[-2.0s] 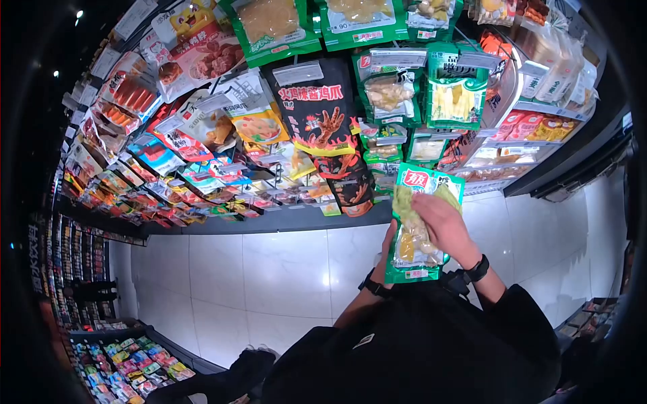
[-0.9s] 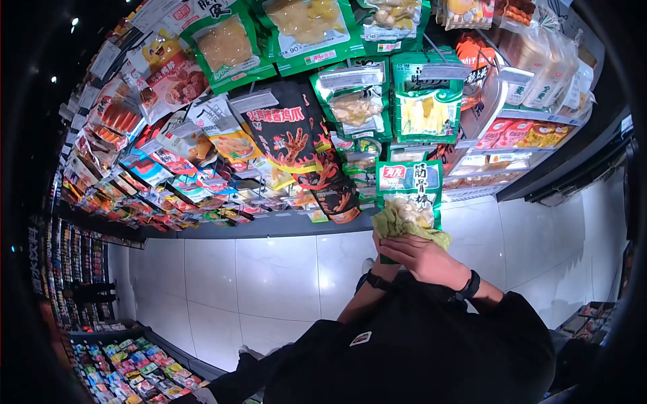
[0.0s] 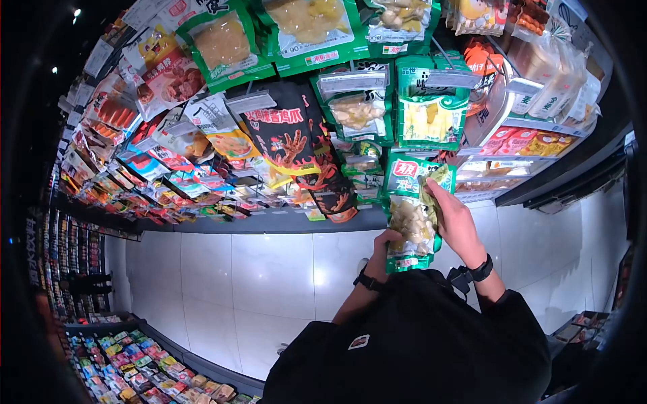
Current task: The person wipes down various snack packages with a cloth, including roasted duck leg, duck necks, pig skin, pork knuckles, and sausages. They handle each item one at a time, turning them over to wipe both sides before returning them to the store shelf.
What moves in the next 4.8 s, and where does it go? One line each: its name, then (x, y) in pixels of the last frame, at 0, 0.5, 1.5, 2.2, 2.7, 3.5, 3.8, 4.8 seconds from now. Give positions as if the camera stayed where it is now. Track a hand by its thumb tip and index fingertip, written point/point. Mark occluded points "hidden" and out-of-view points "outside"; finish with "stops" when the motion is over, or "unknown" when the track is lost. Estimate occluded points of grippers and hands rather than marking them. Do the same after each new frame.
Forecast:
green pork knuckle snack pack: (414, 214) (410, 211) (407, 201) (416, 215) (422, 211) (422, 214) (422, 216) hidden
yellow-green cloth: (435, 190) (431, 199) (425, 224) (437, 185) (453, 246) (421, 223) (424, 206) (405, 230)
left hand: (401, 235)/(418, 217) (389, 228)/(411, 210) (392, 219)/(410, 208) (405, 230)/(422, 212) (409, 219)/(416, 208) (402, 216)/(428, 208) (405, 216)/(427, 204) unknown
right hand: (441, 213)/(432, 186) (437, 226)/(424, 212) (429, 254)/(409, 244) (435, 219)/(424, 200) (459, 220)/(453, 206) (440, 225)/(432, 205) (432, 219)/(428, 201) (414, 241)/(413, 235)

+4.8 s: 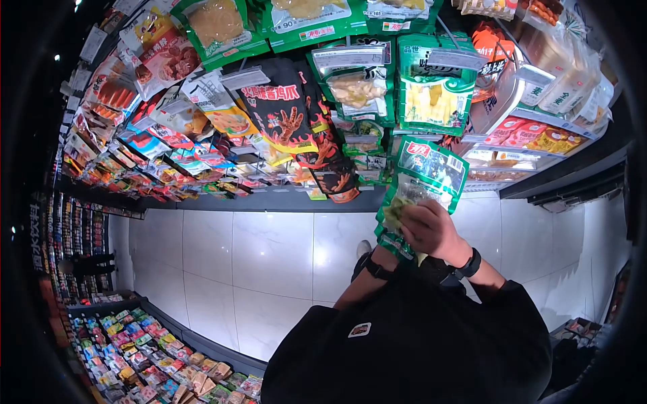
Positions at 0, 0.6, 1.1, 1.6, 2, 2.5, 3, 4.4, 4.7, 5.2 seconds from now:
green pork knuckle snack pack: hidden (415, 189) (405, 187) (407, 189) (414, 191) (416, 189) (412, 202) (422, 200) (401, 206) (445, 215)
yellow-green cloth: (399, 215) (429, 188) (415, 184) (414, 181) (429, 184) (410, 188) (429, 186) (369, 245) (424, 188) (467, 214)
right hand: (409, 228)/(407, 220) (430, 184)/(427, 168) (421, 205)/(418, 190) (424, 198)/(423, 180) (438, 179)/(435, 161) (423, 204)/(413, 189) (433, 197)/(430, 178) (395, 253)/(379, 247) (432, 196)/(428, 178) (459, 209)/(454, 212)

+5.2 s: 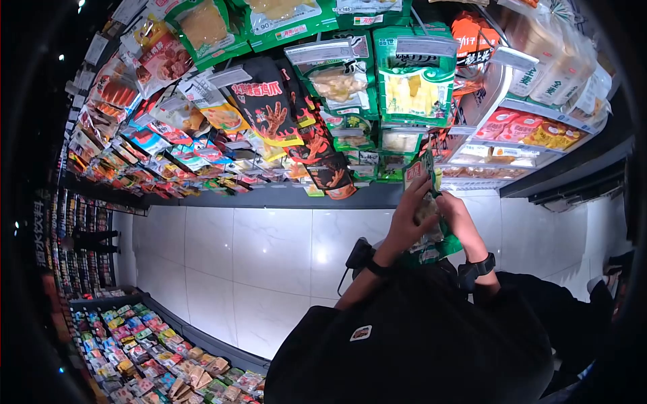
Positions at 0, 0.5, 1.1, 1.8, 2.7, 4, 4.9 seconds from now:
green pork knuckle snack pack: (425, 205) (455, 198) (431, 83) outside outside outside outside
yellow-green cloth: (448, 204) (485, 228) (484, 161) (453, 168) (456, 174) (450, 186) (488, 179)
left hand: (441, 217)/(431, 181) (446, 216)/(417, 188) (430, 136)/(407, 114) outside outside outside outside
right hand: (440, 199)/(435, 203) (479, 199)/(476, 203) (502, 127)/(487, 119) (469, 150)/(460, 152) (472, 155)/(462, 159) (464, 166)/(454, 167) (499, 161)/(495, 168)

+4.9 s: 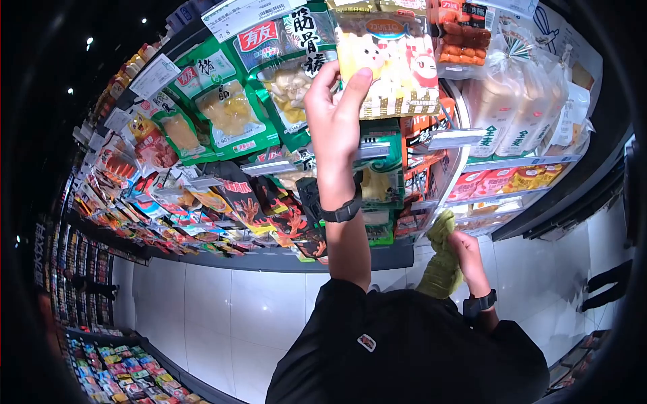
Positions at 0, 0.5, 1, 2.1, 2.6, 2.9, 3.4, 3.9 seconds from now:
yellow-green cloth: (441, 257) (453, 251) (465, 274) (395, 240) (385, 262) (373, 245) (364, 259) (366, 280)
yellow cartoon fish sausage pack: (387, 59) (415, 93) (428, 250) (407, 267) (381, 248) (385, 255) (380, 237) (369, 237)
left hand: (367, 70)/(363, 59) (360, 109)/(364, 81) (408, 276)/(413, 258) (378, 264)/(408, 253) (360, 261)/(385, 247) (368, 261)/(391, 246) (362, 262)/(378, 247) (347, 250)/(377, 233)
right hand: (452, 237)/(448, 244) (462, 230)/(453, 235) (467, 247)/(454, 241) (416, 254)/(409, 236) (411, 276)/(399, 257) (396, 260)/(384, 238) (389, 275)/(372, 256) (393, 288)/(373, 274)

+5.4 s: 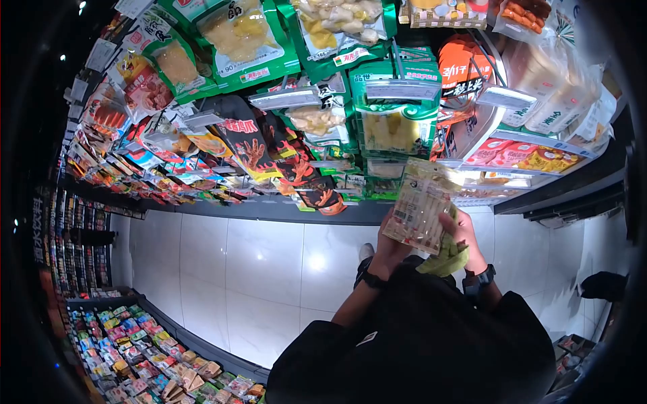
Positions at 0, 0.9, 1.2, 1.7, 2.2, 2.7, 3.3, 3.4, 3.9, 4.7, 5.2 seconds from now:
yellow-green cloth: (446, 257) (397, 191) (374, 226) (422, 183) (400, 234) (420, 212) (414, 239) (412, 240) (423, 269) (491, 221) (485, 213)
yellow cartoon fish sausage pack: (423, 206) (410, 224) (416, 203) (411, 210) (406, 197) (414, 202) (411, 199) (410, 206) (418, 200) outside outside
left hand: (396, 209)/(415, 201) (378, 215)/(411, 205) (417, 231)/(409, 206) (385, 212)/(410, 198) (380, 209)/(406, 196) (393, 208)/(410, 196) (390, 208)/(410, 202) (404, 216)/(420, 199) (393, 226)/(397, 196) (470, 1)/outside (456, 5)/outside
right hand: (444, 214)/(436, 209) (415, 214)/(413, 189) (397, 241)/(388, 220) (432, 198)/(431, 179) (424, 244)/(413, 231) (435, 218)/(432, 196) (428, 232)/(428, 215) (423, 231)/(422, 222) (444, 227)/(441, 210) (506, 195)/(498, 191) (495, 186)/(486, 184)

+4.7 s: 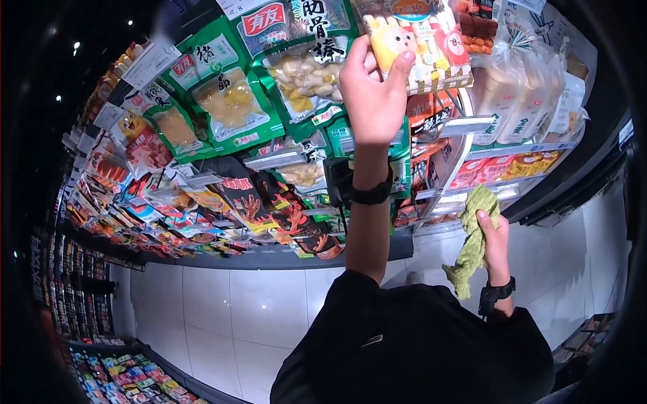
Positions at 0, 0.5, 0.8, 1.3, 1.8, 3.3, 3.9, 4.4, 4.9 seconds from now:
yellow-green cloth: (473, 238) (466, 232) (465, 231) (460, 230) (461, 232) (489, 235) (504, 235) (491, 231) (409, 271)
yellow cartoon fish sausage pack: (420, 38) (405, 45) (413, 52) (408, 47) (415, 42) (386, 32) stops
clear pack of red mini sausages: (477, 28) (477, 28) (477, 28) (477, 28) (477, 28) (476, 34) (475, 157) (459, 232) (424, 279)
left hand: (415, 53)/(392, 34) (406, 57)/(387, 47) (411, 66)/(395, 53) (403, 61)/(385, 44) (410, 54)/(393, 36) (492, 48)/(483, 50) (478, 182)/(487, 151) (438, 238)/(463, 231) (403, 268)/(428, 261)
right hand: (482, 212)/(475, 210) (471, 206)/(463, 206) (470, 206)/(462, 207) (463, 206)/(454, 206) (465, 210)/(457, 210) (493, 212)/(484, 211) (509, 209)/(500, 210) (498, 224)/(500, 209) (420, 273)/(423, 250)

